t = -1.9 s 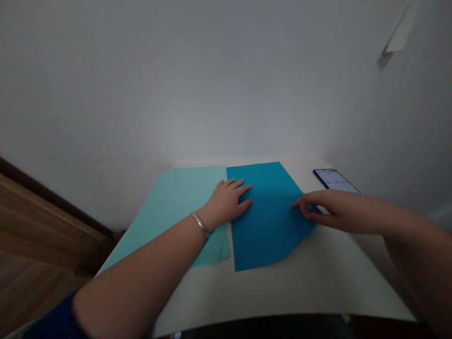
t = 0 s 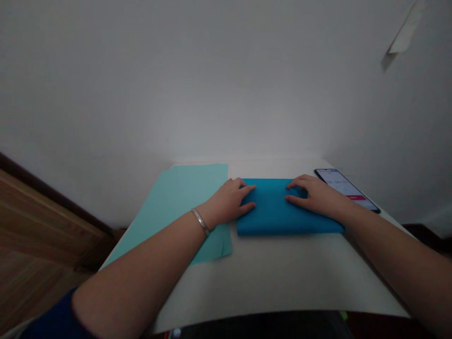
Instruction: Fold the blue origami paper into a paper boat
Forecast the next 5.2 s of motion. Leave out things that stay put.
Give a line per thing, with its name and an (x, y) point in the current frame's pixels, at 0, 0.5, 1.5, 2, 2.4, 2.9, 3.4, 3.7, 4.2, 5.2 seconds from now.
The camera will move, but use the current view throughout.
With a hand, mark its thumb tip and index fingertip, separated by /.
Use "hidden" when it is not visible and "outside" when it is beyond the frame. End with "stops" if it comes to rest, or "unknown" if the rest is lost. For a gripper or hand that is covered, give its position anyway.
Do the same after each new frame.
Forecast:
left hand: (254, 206)/(256, 187) (256, 209)/(258, 190) (257, 205)/(250, 186) (256, 204)/(247, 191) (251, 187)/(249, 186) (249, 183)/(248, 177) (249, 181)/(249, 179) (249, 182)/(250, 180) (248, 178)/(250, 176) (243, 184)/(247, 182)
right hand: (286, 196)/(286, 189) (293, 199)/(290, 195) (295, 186)/(290, 185) (292, 187)/(287, 185) (291, 185)/(288, 182) (286, 192)/(282, 183) (288, 190)/(283, 185) (289, 188)/(283, 184) (291, 187)/(285, 181) (301, 181)/(298, 176)

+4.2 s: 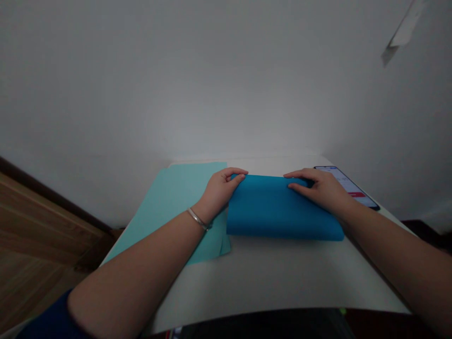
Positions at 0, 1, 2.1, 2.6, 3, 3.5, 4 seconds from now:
left hand: (245, 176)/(247, 174) (240, 182)/(244, 180) (236, 185)/(240, 185) (237, 185)/(247, 186) (238, 186)/(246, 186) (254, 199)/(244, 191) (261, 206)/(245, 191)
right hand: (290, 184)/(284, 178) (301, 179)/(297, 173) (298, 184)/(293, 183) (300, 182)/(295, 184) (299, 183)/(294, 185) (298, 182)/(294, 184) (283, 188)/(291, 182)

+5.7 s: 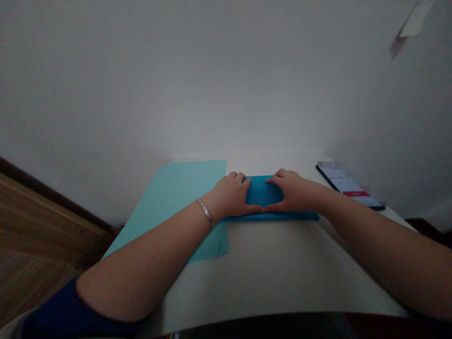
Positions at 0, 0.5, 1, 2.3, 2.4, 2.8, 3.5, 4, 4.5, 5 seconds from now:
blue origami paper: (265, 197) (265, 198) (265, 199) (266, 201) (266, 200) (263, 190) (263, 176) (264, 178) (259, 176) (258, 175)
left hand: (265, 210)/(251, 184) (265, 221)/(250, 184) (261, 225)/(251, 179) (235, 233)/(241, 185) (242, 232)/(242, 183) (263, 213)/(262, 193) (258, 189)/(255, 191) (255, 187)/(254, 190) (249, 179)/(245, 180) (245, 179)/(242, 180)
right hand: (266, 211)/(266, 184) (267, 220)/(266, 186) (275, 222)/(268, 184) (309, 224)/(291, 196) (298, 228)/(279, 195) (272, 217)/(264, 209) (272, 185)/(270, 185) (275, 190)/(274, 191) (286, 189)/(287, 190) (298, 186)/(298, 188)

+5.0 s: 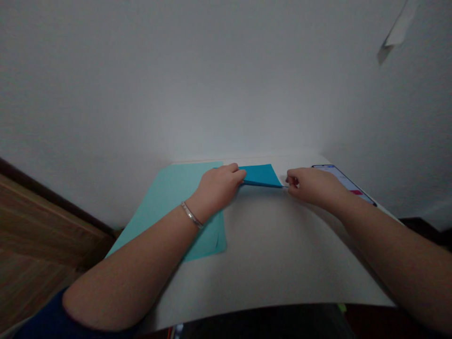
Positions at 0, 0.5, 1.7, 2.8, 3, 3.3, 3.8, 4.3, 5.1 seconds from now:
left hand: (241, 180)/(238, 181) (242, 180)/(239, 180) (245, 188)/(246, 189) (224, 185)/(225, 186) (222, 185)/(223, 185) (219, 187)/(219, 186) (247, 188)/(246, 181) (246, 189)/(241, 190) (244, 186)/(242, 187)
right hand: (294, 186)/(294, 188) (279, 181)/(279, 183) (271, 192)/(267, 192) (282, 192)/(279, 193) (284, 190)/(280, 191) (284, 190)/(282, 191) (282, 188)/(279, 188) (281, 186)/(277, 184) (278, 186)/(276, 184)

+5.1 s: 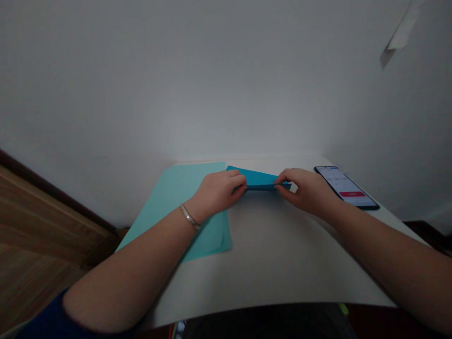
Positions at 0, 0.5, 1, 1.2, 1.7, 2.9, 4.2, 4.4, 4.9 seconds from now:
blue origami paper: (258, 180) (259, 183) (261, 185) (262, 187) (266, 191) (271, 180) (269, 188) stops
left hand: (244, 187)/(242, 188) (240, 193)/(240, 194) (230, 193)/(230, 194) (226, 192)/(226, 192) (229, 188)/(229, 185) (260, 199)/(255, 200) (248, 179)/(251, 169) (247, 176)/(248, 166) (244, 172)/(248, 165)
right hand: (279, 187)/(277, 185) (278, 193)/(275, 195) (283, 190)/(288, 194) (286, 189)/(293, 192) (292, 183)/(296, 185) (267, 198)/(264, 193) (281, 174)/(286, 174) stops

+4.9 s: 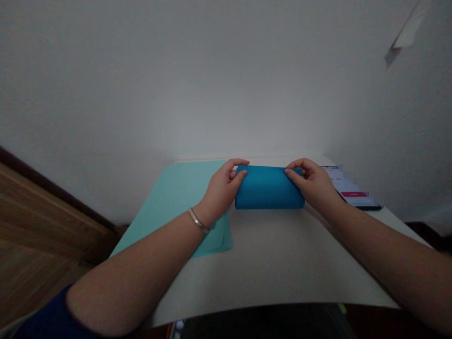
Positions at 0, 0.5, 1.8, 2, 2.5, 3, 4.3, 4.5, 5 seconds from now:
blue origami paper: (268, 187) (268, 187) (268, 189) (265, 190) (265, 193) (269, 200) (277, 179) stops
left hand: (246, 173)/(249, 165) (245, 171)/(248, 166) (243, 170)/(248, 168) (241, 170)/(245, 167) (243, 170)/(246, 170) (250, 174)/(251, 173) (251, 180)/(248, 181) (250, 182)/(247, 185) (253, 181)/(249, 171)
right hand: (284, 171)/(287, 172) (285, 172)/(287, 171) (285, 173)/(281, 169) (283, 175)/(278, 172) (281, 177)/(278, 177) (273, 182)/(266, 179) (288, 165)/(287, 164) stops

